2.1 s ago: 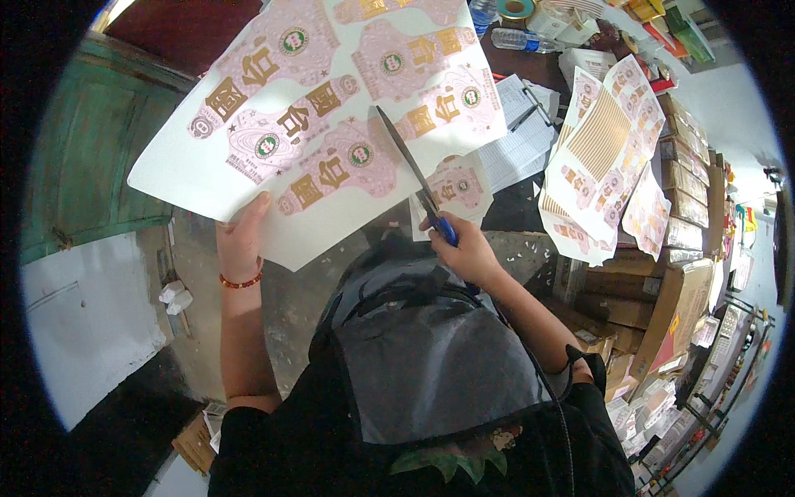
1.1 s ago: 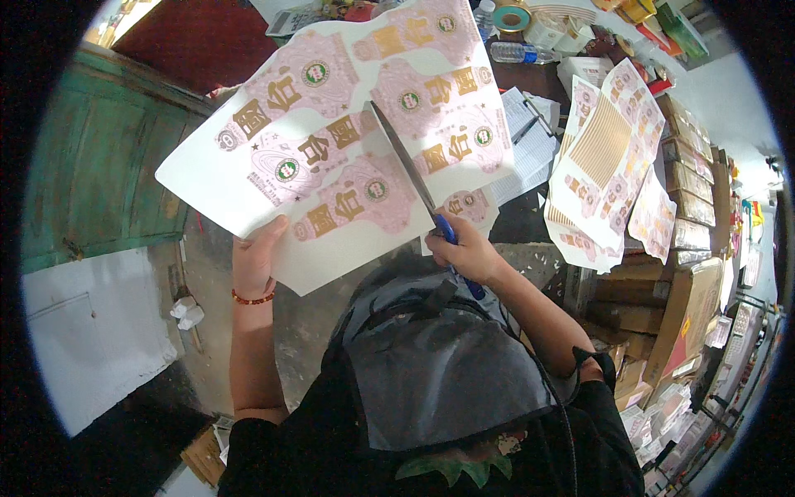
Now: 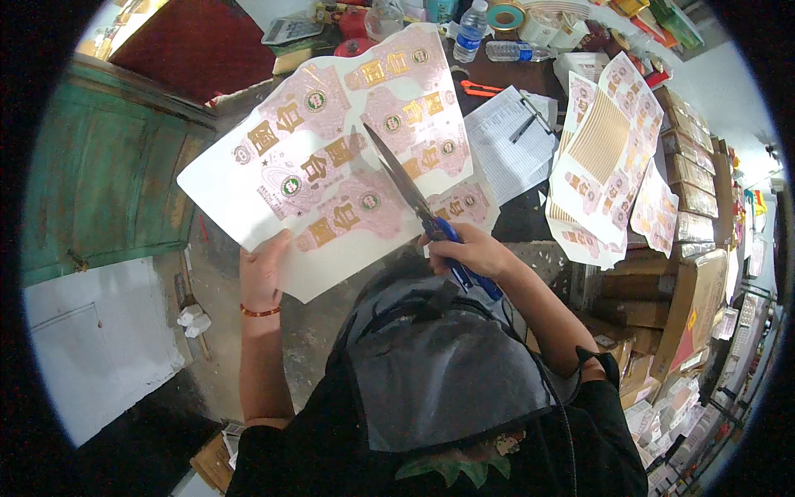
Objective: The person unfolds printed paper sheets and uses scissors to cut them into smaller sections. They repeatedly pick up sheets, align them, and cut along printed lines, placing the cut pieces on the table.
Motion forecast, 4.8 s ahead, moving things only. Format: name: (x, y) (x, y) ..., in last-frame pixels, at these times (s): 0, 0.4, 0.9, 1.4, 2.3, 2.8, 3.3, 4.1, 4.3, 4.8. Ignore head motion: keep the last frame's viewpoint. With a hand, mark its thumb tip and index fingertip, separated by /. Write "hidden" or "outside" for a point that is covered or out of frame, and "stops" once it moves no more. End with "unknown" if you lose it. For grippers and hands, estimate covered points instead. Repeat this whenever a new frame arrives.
blue-handled scissors: (430, 219) (433, 217) (429, 219) (428, 218) (430, 225) (418, 219) (404, 213) (449, 215) (507, 242) (526, 250)
pink label sheet with wide white margin: (325, 164) (330, 180) (328, 193) (343, 207) (360, 229) (359, 231) (352, 234) (335, 244) (333, 237) (321, 230)
left hand: (283, 234)/(278, 214) (300, 242)/(300, 225) (306, 244)/(311, 233) (318, 257)/(325, 247) (331, 275)/(342, 267) (339, 272)/(344, 261) (333, 270)/(343, 270) (315, 273)/(320, 270) (313, 264)/(314, 260) (306, 262)/(296, 261)
right hand: (429, 242)/(433, 254) (424, 239)/(429, 251) (428, 251)/(418, 245) (421, 240)/(416, 238) (424, 244)/(413, 241) (404, 236)/(401, 236) (392, 221)/(392, 227) (441, 234)/(447, 237) (497, 256)/(500, 254) (517, 275)/(517, 267)

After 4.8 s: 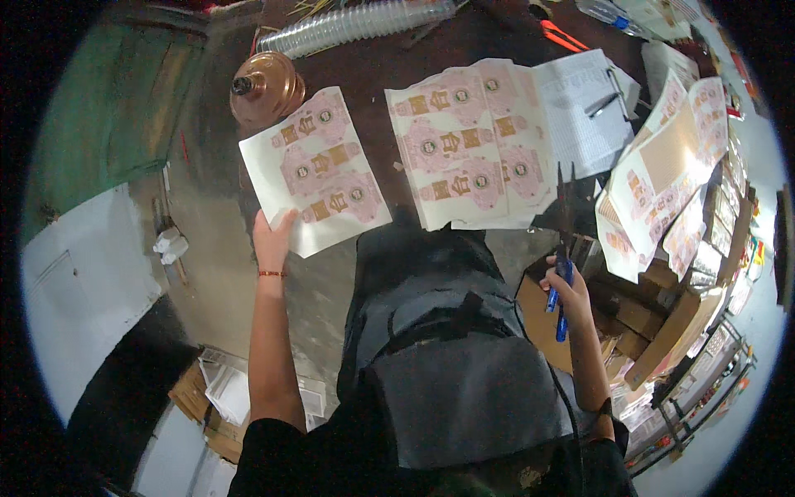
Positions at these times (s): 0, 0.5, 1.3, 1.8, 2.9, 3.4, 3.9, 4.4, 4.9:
blue-handled scissors: (565, 245) (546, 223) (548, 208) (534, 180) (504, 156) (537, 163) (507, 147) (496, 142) (567, 158)
pink label sheet with wide white margin: (314, 169) (311, 168) (317, 149) stops
narrow pink label sheet: (445, 147) (445, 147) (445, 147) (445, 147) (442, 139) (410, 141) (404, 151) (419, 146) (397, 129)
three-label pink sheet: (519, 139) (519, 139) (519, 139) (519, 139) (519, 139) (485, 133) (473, 128) (477, 141) (523, 147)
left hand: (293, 211)/(279, 206) (280, 209)/(274, 204) (390, 244)/(390, 239) (426, 227)/(407, 206) (423, 185)/(399, 162) (397, 176)/(396, 169) (380, 179)/(376, 169) (395, 177)/(390, 162) (360, 151)/(354, 140)
right hand: (550, 273)/(550, 260) (529, 254)/(532, 240) (534, 236)/(532, 226) (520, 209)/(514, 198) (493, 182)/(486, 175) (522, 186)/(522, 176) (508, 172)/(521, 159) (498, 171)/(508, 157) (560, 178)/(569, 162)

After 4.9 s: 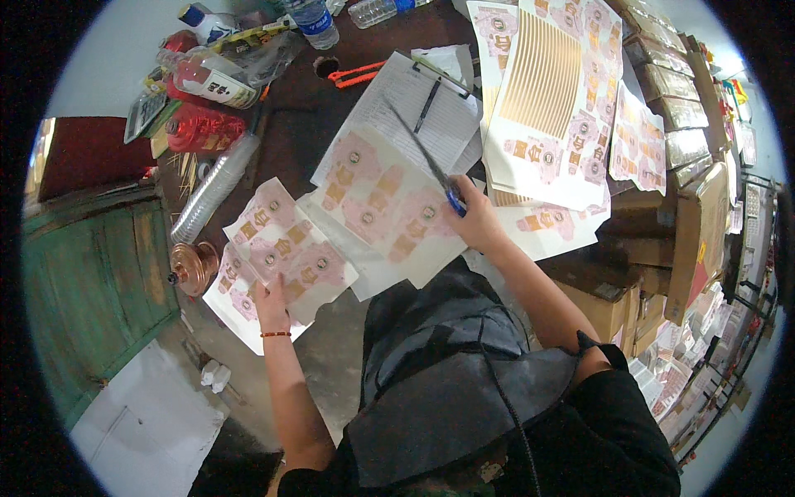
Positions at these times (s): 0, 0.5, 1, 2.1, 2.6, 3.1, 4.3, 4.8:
blue-handled scissors: (443, 181) (466, 172) (445, 166) (601, 204) (597, 195) (596, 188) (604, 177) (598, 150)
narrow pink label sheet: (291, 246) (290, 246) (304, 234) (362, 193) stops
three-label pink sheet: (388, 205) (394, 186) (391, 179) (408, 152) stops
large label sheet with gold stripes: (553, 89) (553, 89) (553, 89) (567, 94) (562, 92) (551, 93) (525, 98) (361, 103)
left hand: (279, 275)/(274, 265) (273, 274)/(267, 265) (288, 268)/(257, 264) (468, 134)/(442, 110) (464, 106)/(443, 96) (470, 133)/(444, 115) (418, 76)/(427, 71) (173, 169)/(178, 126)
right hand: (445, 207)/(449, 182) (452, 193)/(459, 176) (432, 197)/(452, 176) (585, 214)/(591, 215) (581, 201)/(585, 201) (581, 196)/(582, 196) (596, 182)/(584, 185) (587, 147)/(589, 156)

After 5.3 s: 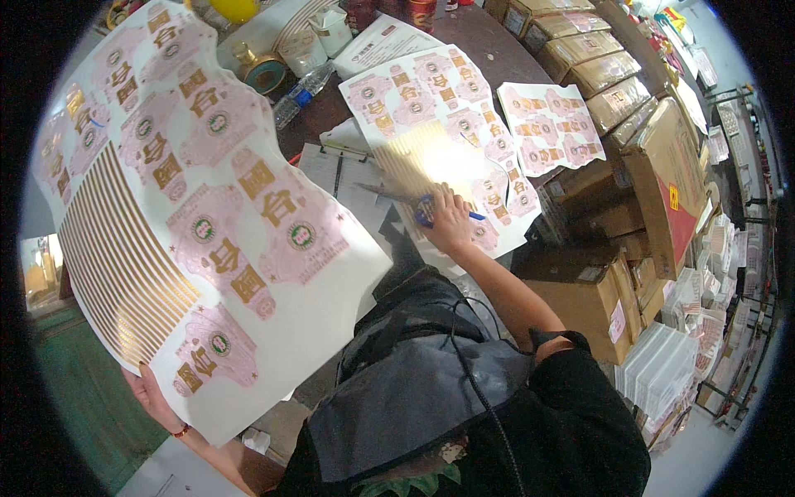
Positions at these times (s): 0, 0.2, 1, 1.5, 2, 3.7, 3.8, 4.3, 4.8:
blue-handled scissors: (416, 201) (409, 194) (391, 187) stops
large label sheet with gold stripes: (180, 224) (162, 238) (145, 239) (156, 217) (222, 267) (453, 235) (446, 235) (301, 245) (144, 357)
left hand: (139, 367)/(127, 346) (136, 378)/(124, 365) (159, 377)/(142, 359) (215, 381)/(181, 349) (126, 411)/(129, 376) (349, 342)/(356, 314) (349, 340)/(355, 318) (245, 335)/(243, 323) (179, 415)/(176, 405)
right hand: (421, 221)/(436, 186) (411, 218)/(429, 183) (344, 290)/(324, 250) (295, 284)/(282, 259) (405, 247)/(402, 222) (620, 212)/(619, 189) (617, 207)/(615, 184) (506, 141)/(495, 131) (435, 197)/(437, 180)

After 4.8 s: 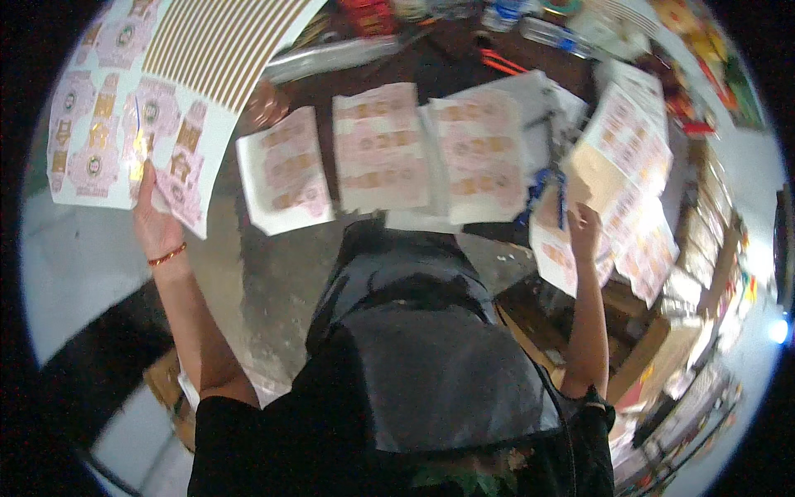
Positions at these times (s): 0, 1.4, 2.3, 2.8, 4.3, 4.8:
blue-handled scissors: (554, 168) (600, 192) (526, 258) (553, 270) (668, 310) (664, 235)
large label sheet with gold stripes: (168, 68) (156, 204) (356, 60) (404, 62) (381, 82) (420, 170)
left hand: (146, 173)/(150, 156) (152, 279)/(156, 264) (202, 192)/(204, 176) (203, 177)/(202, 149) (210, 165)/(210, 132) (210, 163)/(213, 126)
right hand: (569, 212)/(580, 203) (591, 201)/(609, 194) (509, 307)/(507, 271) (521, 317)/(521, 279) (638, 309)/(647, 283) (635, 231)/(635, 216)

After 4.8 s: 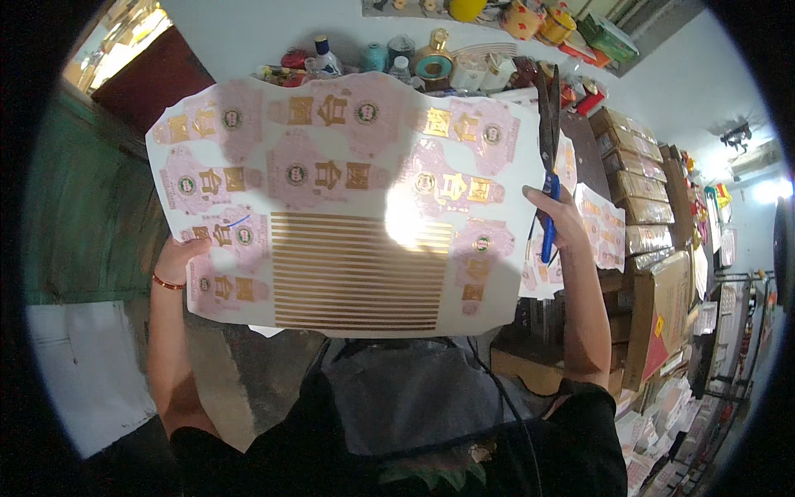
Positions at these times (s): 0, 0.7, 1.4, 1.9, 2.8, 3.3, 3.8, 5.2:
blue-handled scissors: (550, 174) (550, 224) (494, 267) (478, 329) (488, 349) (472, 370) (448, 368) (460, 320)
large label sheet with gold stripes: (348, 209) (361, 199) (308, 159) (317, 184) (345, 240) (351, 260) (347, 268) (344, 210)
left hand: (205, 242)/(205, 216) (190, 266)/(231, 217) (267, 205)/(260, 189) (224, 206)/(229, 195) (305, 264)/(304, 262) (310, 278)/(307, 275) (311, 291)/(309, 285) (262, 239)/(262, 226)
right hand: (528, 189)/(528, 182) (514, 228)/(518, 217) (471, 290)/(471, 274) (479, 359)/(469, 342) (490, 368)/(483, 368) (478, 387)/(472, 391) (449, 383)/(442, 382) (455, 345)/(451, 337)

